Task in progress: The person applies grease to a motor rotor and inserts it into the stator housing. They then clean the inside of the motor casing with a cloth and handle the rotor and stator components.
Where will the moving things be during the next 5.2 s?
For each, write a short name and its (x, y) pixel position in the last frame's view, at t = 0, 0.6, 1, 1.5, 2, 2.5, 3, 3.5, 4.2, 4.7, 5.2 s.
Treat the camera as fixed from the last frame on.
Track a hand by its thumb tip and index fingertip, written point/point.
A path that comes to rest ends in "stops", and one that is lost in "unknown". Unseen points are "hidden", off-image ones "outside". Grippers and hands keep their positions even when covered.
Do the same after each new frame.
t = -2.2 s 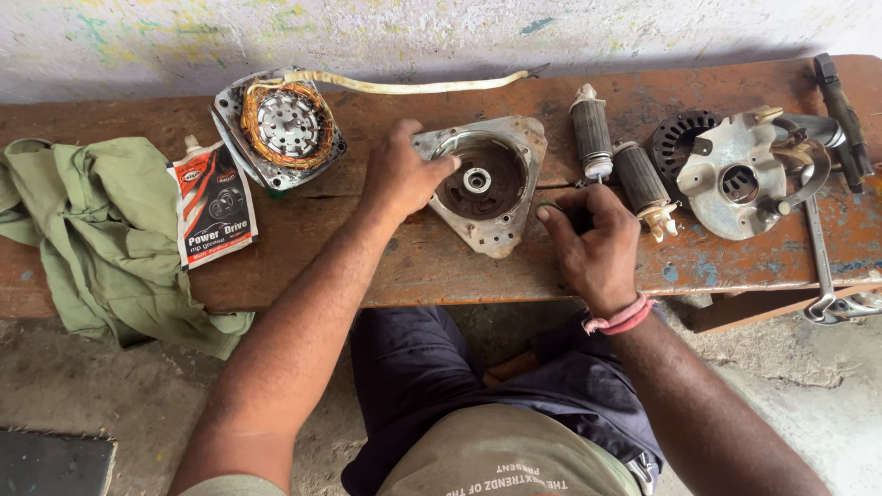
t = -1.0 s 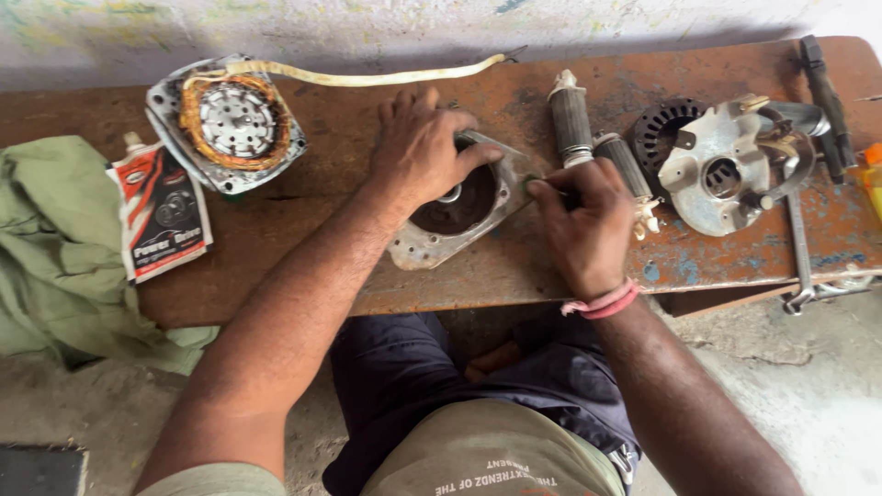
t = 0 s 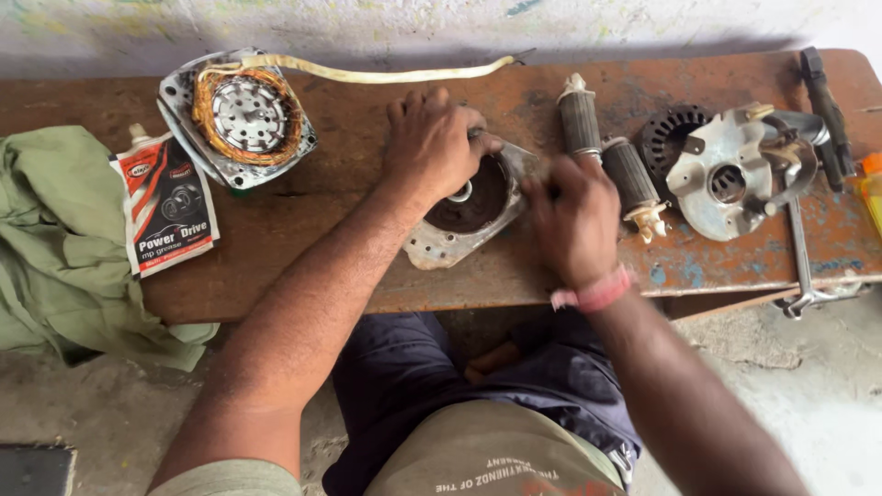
grey rotor with white plastic fan: (579, 121) (579, 121) (583, 109) (619, 86) (590, 116) (581, 120) (577, 122) (582, 114) (573, 119) (628, 95) (638, 91)
small green abrasive strip: (557, 194) (593, 239) stops
left hand: (497, 150)/(474, 131) (492, 140)/(469, 122) (500, 142)/(475, 118) (534, 144)/(526, 97) (514, 127)/(505, 124) (506, 118)/(486, 135) (496, 111)/(488, 144) (495, 115)/(492, 114) (489, 98)/(484, 113) (475, 98)/(471, 111) (560, 145)/(559, 133)
right hand: (523, 177)/(548, 184) (606, 127)/(629, 117) (580, 125)/(619, 77) (639, 109)/(647, 42) (611, 132)/(616, 83) (605, 133)/(603, 88) (600, 139)/(602, 92) (596, 138)/(610, 85) (587, 140)/(603, 88) (637, 116)/(663, 86) (616, 101)/(667, 80)

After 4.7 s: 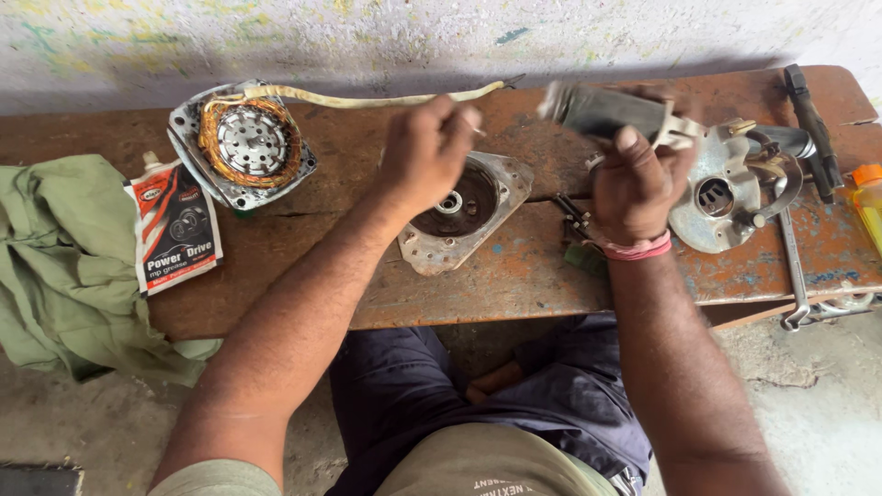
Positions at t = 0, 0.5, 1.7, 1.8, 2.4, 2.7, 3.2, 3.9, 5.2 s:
grey rotor with white plastic fan: (613, 114) (621, 111) (599, 146) (596, 145) (586, 151) (576, 156) (558, 158) (556, 155) (595, 145)
left hand: (471, 121)/(469, 134) (557, 164)/(555, 152) (422, 150)/(414, 136) (424, 151)/(417, 137) (424, 148)/(418, 136) (419, 149)/(413, 137) (417, 148)/(412, 137) (434, 168)/(417, 142) (440, 167)/(432, 127)
right hand: (626, 135)/(651, 105) (605, 120)/(655, 100) (620, 162)/(633, 88) (619, 160)/(632, 87) (594, 170)/(612, 95) (577, 182)/(594, 116) (549, 192)/(559, 125) (523, 183)/(556, 120) (584, 149)/(607, 114)

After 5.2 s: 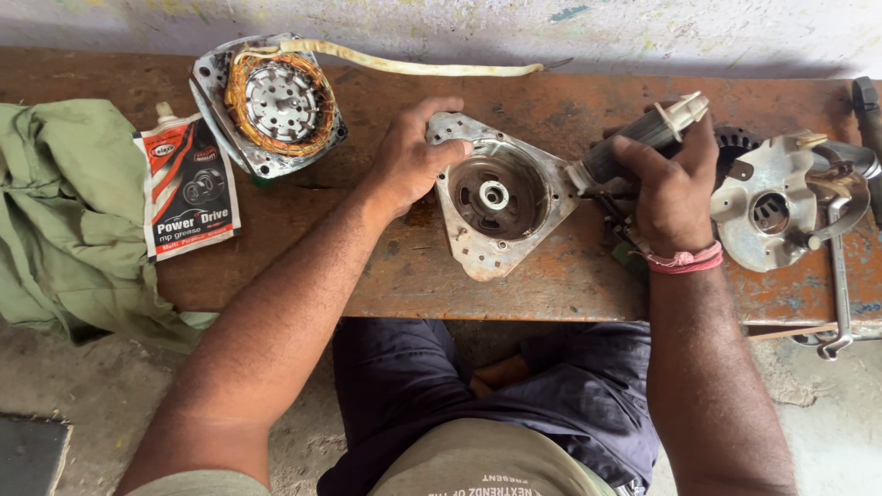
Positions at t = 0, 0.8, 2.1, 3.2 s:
grey rotor with white plastic fan: (634, 143) (615, 145) (606, 142) (632, 81)
right hand: (622, 146)/(651, 111) (581, 164)/(626, 116) (577, 152)/(624, 117) (649, 97)/(642, 54)

